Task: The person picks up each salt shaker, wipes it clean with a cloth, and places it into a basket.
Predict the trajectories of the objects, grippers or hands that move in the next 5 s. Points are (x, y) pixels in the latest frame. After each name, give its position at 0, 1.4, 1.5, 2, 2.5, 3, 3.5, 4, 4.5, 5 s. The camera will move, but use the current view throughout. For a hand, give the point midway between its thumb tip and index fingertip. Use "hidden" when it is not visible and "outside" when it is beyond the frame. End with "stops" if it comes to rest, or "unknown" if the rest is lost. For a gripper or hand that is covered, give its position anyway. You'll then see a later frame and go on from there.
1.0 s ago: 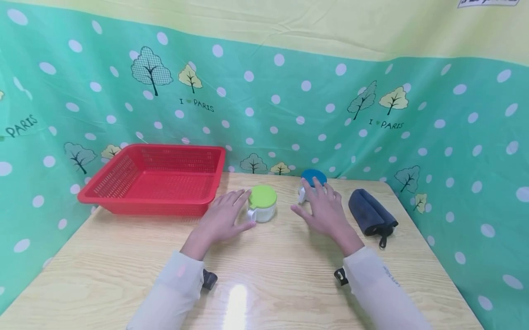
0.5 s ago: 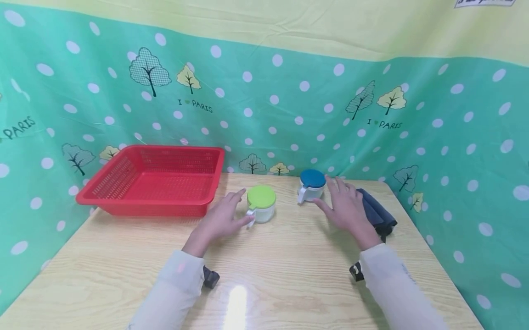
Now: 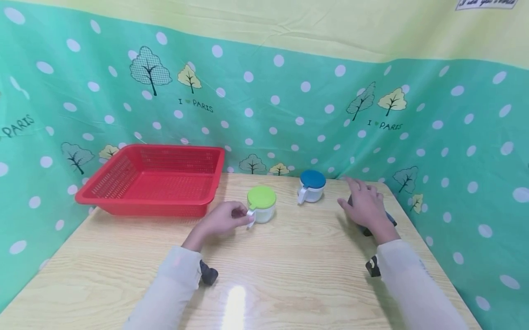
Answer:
green-lidded salt container: (261, 204) (261, 201) (261, 201) (261, 200) (261, 197) (263, 193) (269, 183) stops
dark blue-gray cloth: (370, 214) (361, 210) (360, 211) (360, 210) (361, 206) (360, 194) (352, 182) (338, 179) (317, 177) (300, 177)
left hand: (247, 220) (247, 209) (247, 208) (245, 204) (242, 202) (243, 197) (249, 188) stops
right hand: (343, 188) (357, 210) (357, 211) (360, 213) (362, 211) (363, 199) (355, 188) (340, 186) (320, 186) (304, 184)

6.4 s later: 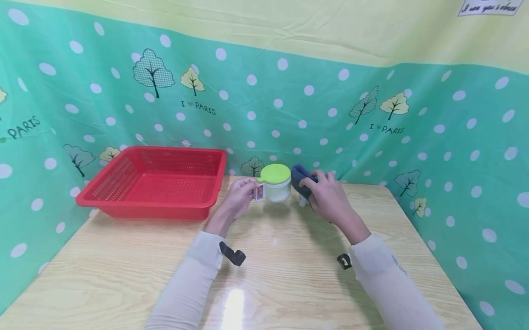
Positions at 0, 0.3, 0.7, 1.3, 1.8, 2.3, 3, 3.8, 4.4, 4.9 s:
green-lidded salt container: (275, 182) (276, 182) (277, 184) (278, 183) (275, 182) (281, 184) (271, 178) (269, 175) stops
dark blue-gray cloth: (302, 181) (302, 179) (302, 179) (303, 178) (301, 187) (302, 178) (297, 183) (283, 193) (271, 208) (280, 207)
right hand: (305, 190) (305, 188) (305, 188) (308, 188) (306, 197) (305, 186) (300, 193) (282, 207) (276, 215) (286, 209)

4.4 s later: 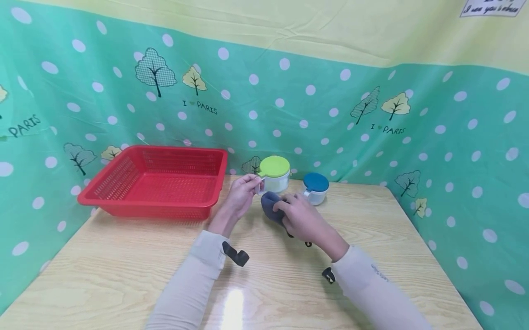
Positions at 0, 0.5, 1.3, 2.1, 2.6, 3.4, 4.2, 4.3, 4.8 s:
dark blue-gray cloth: (273, 207) (281, 206) (283, 203) (290, 195) (281, 198) (278, 198) (292, 193) (294, 191) (295, 187)
right hand: (277, 215) (288, 209) (288, 207) (293, 197) (285, 201) (282, 203) (297, 198) (298, 196) (298, 189)

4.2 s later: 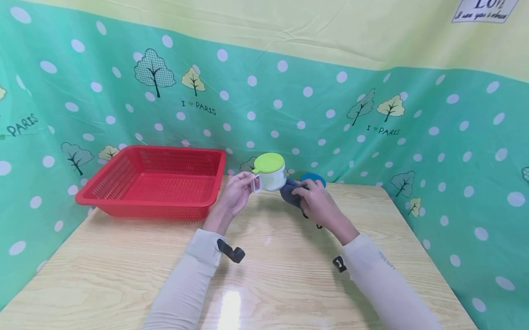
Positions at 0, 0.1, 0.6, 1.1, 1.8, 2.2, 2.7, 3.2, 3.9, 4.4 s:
green-lidded salt container: (269, 171) (270, 171) (272, 173) (273, 174) (271, 175) (272, 176) (279, 184) (280, 187) (282, 190) (283, 192)
dark blue-gray cloth: (290, 192) (292, 191) (293, 187) (295, 183) (292, 174) (292, 169) (292, 163) (291, 166) stops
left hand: (250, 177) (251, 177) (251, 178) (252, 180) (251, 181) (251, 182) (254, 187) (255, 189) stops
right hand: (295, 197) (296, 195) (296, 189) (295, 182) (294, 178) (296, 173) (300, 168) (299, 171) stops

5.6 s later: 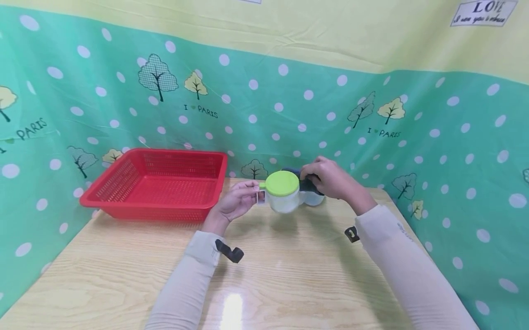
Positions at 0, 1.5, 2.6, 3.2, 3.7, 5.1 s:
green-lidded salt container: (282, 191) (275, 183) (269, 182) (274, 183) stops
dark blue-gray cloth: (302, 181) (296, 164) (288, 170) (289, 164) (288, 167) (281, 163)
right hand: (303, 179) (305, 171) (292, 187) (295, 177) (290, 185) (284, 180)

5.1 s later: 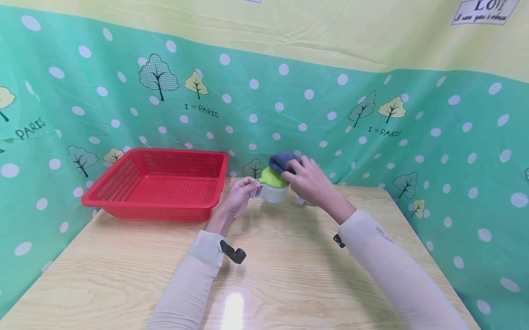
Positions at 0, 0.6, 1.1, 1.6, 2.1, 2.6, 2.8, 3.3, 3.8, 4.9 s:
green-lidded salt container: (273, 185) (272, 184) (271, 185) (270, 189) (271, 187) (268, 187) (268, 187) (274, 186) (270, 186) (268, 175)
dark blue-gray cloth: (282, 162) (279, 162) (279, 162) (276, 173) (276, 166) (277, 171) (277, 173) (274, 161) (278, 168) (291, 184)
right hand: (284, 179) (281, 178) (278, 180) (277, 195) (276, 184) (277, 192) (278, 196) (275, 179) (281, 188) (288, 207)

